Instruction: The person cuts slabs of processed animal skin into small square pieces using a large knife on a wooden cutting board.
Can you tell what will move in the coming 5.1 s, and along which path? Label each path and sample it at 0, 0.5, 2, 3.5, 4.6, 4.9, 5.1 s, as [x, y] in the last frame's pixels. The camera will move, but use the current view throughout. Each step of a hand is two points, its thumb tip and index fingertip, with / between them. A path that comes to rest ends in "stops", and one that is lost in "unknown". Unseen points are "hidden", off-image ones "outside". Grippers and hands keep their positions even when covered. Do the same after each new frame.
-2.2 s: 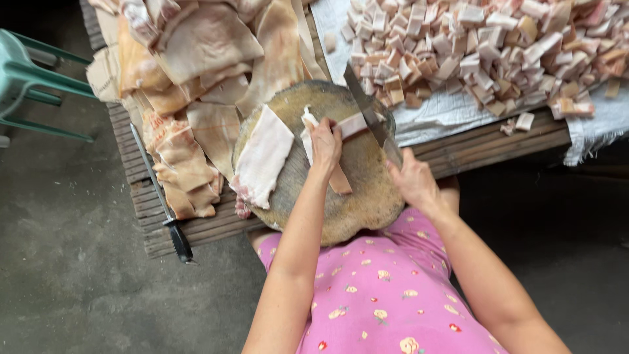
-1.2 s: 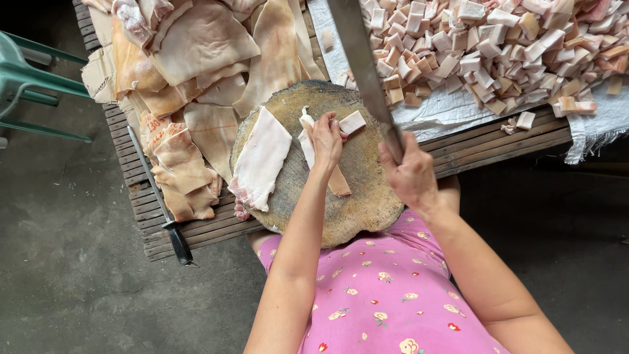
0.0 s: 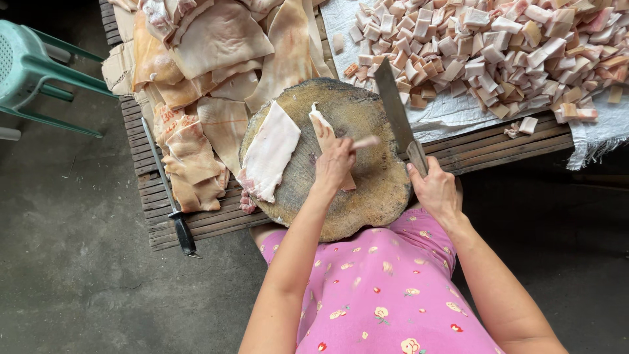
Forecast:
large cleaver knife: [397, 110] [394, 113] [363, 111] [366, 88] [370, 109] [364, 75] [360, 113]
short pale skin strip: [364, 144] [353, 129] [346, 127] hidden hidden hidden hidden
long skin strip with ragged tip: [325, 138] [325, 138] [325, 138] [330, 130] [334, 135] [342, 129] [337, 132]
left hand: [349, 153]/[345, 148] [344, 146]/[343, 144] [340, 126]/[337, 120] [304, 146]/[298, 138] [315, 138]/[312, 133] [323, 135]/[320, 131] [321, 137]/[318, 133]
right hand: [410, 167]/[421, 169] [405, 168]/[419, 167] [385, 163]/[394, 164] [392, 159]/[404, 150] [391, 160]/[401, 157] [384, 153]/[396, 151] [383, 165]/[396, 164]

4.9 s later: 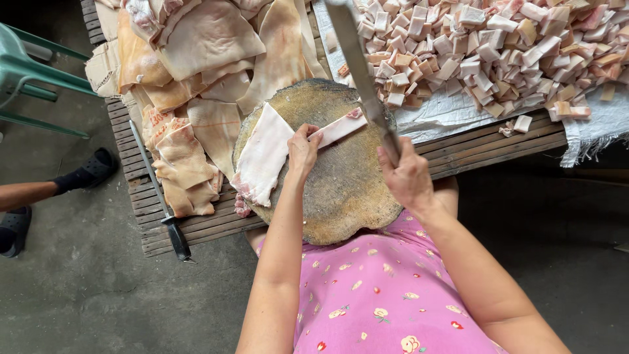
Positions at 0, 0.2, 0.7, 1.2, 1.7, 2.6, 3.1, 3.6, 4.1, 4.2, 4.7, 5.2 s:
large cleaver knife: [361, 74] [356, 112] [367, 70] [372, 105] [354, 112] [354, 105] [392, 98] [381, 119] stops
white rectangular skin slab: [262, 155] [262, 155] [262, 155] [262, 155] [262, 155] [262, 155] [268, 153] [268, 156] [295, 139] [311, 130] [324, 155] [332, 150]
left hand: [319, 135]/[316, 130] [317, 136]/[314, 132] [328, 131]/[326, 127] [326, 132]/[325, 128] [330, 129]/[328, 128] [325, 125]/[317, 115] [250, 171]/[235, 160] [253, 171]/[243, 180] [288, 117]/[296, 113] [306, 102]/[310, 96] [291, 166]/[281, 162] [296, 192]/[300, 168]
right hand: [381, 152]/[393, 150] [380, 165]/[392, 163] [388, 146]/[400, 139] [390, 156]/[399, 157] [379, 162]/[391, 161] [384, 167]/[392, 159] [408, 145]/[420, 145] [394, 170]/[408, 166] stops

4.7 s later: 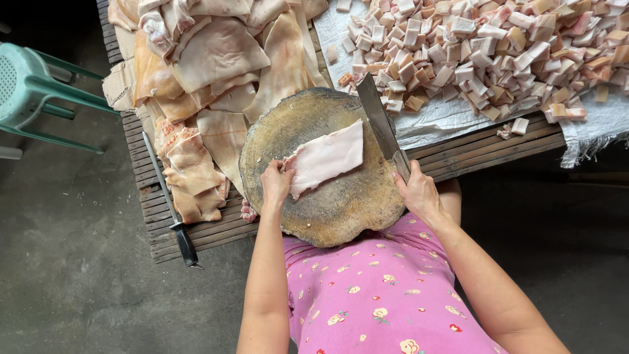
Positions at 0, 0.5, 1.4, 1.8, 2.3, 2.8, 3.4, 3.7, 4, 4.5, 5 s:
large cleaver knife: [378, 120] [381, 119] [378, 120] [351, 113] [339, 125] [337, 74] [325, 128] [326, 116] [338, 115] [321, 136] [327, 117]
white rectangular skin slab: [325, 158] [333, 153] [342, 153] [322, 143] [322, 145] [327, 141] [323, 148] [316, 160] [324, 145] [316, 152] [319, 147]
left hand: [294, 170]/[284, 166] [299, 194]/[302, 171] [317, 154]/[314, 158] [295, 146]/[293, 146] [295, 152]/[292, 150] [303, 142]/[300, 140] [304, 152]/[305, 148] [298, 156]/[297, 154] [310, 136]/[301, 135] [294, 153]/[293, 151] [302, 143]/[297, 134]
right hand: [394, 173]/[408, 169] [394, 173]/[408, 168] [395, 174]/[408, 170] [376, 167]/[386, 158] [363, 171]/[377, 165] [369, 154]/[380, 141] [353, 175]/[366, 172] [350, 159]/[362, 157] [364, 171]/[375, 166] [349, 181]/[362, 177] [356, 172]/[367, 169]

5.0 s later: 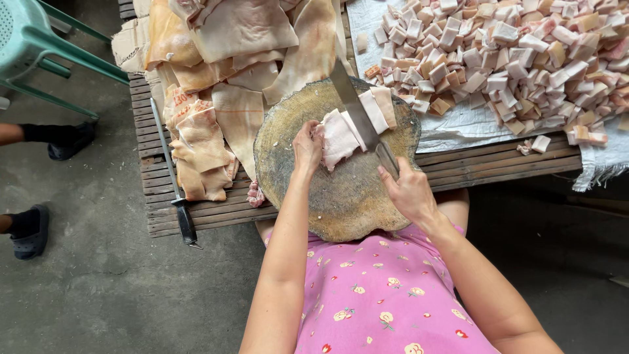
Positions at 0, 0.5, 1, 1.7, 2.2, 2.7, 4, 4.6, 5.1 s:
large cleaver knife: [356, 108] [338, 134] [353, 138] [323, 138] [311, 112] [325, 140] [396, 128] [310, 103] [330, 162]
white rectangular skin slab: [337, 139] [333, 146] [330, 146] [329, 154] hidden hidden hidden hidden hidden
ragged pink skin scrap: hidden hidden hidden hidden [325, 160] [327, 173] [316, 160] [309, 172] [301, 175]
left hand: [320, 133]/[316, 123] [314, 132]/[307, 125] [322, 146]/[311, 130] [317, 153]/[310, 149] [316, 145]/[312, 146] [321, 162]/[321, 156] [310, 153]/[305, 137] [303, 171]/[297, 167] [294, 170]/[293, 169]
right hand: [379, 169]/[389, 167] [363, 183]/[376, 178] [378, 192]/[389, 189] [354, 187]/[364, 183] [338, 159]/[350, 155] [354, 186]/[366, 182] [404, 184]/[419, 179] [348, 189]/[357, 176] [360, 208]/[373, 200]

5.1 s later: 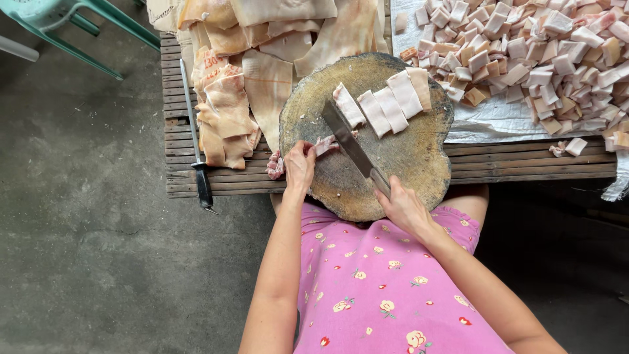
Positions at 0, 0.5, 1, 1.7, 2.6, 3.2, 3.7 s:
large cleaver knife: [350, 141] [315, 127] [374, 105] [447, 112] [426, 115] [346, 123] [338, 110]
ragged pink skin scrap: [324, 146] [340, 138] [340, 138] hidden hidden hidden hidden
narrow white cut skin strip: [348, 105] [348, 105] [348, 105] [348, 105] [349, 123] [345, 135] [345, 132]
left hand: [312, 147]/[310, 146] [295, 148]/[294, 145] [323, 151]/[320, 145] [439, 56]/[438, 32] [329, 125]/[325, 123] [323, 140]/[322, 138] [329, 138]/[328, 136]
right hand: [376, 190]/[389, 184] [349, 180]/[360, 173] [394, 173]/[401, 167] [439, 172]/[448, 174] [431, 179]/[439, 175] [372, 171]/[384, 165] [365, 166]/[376, 164]

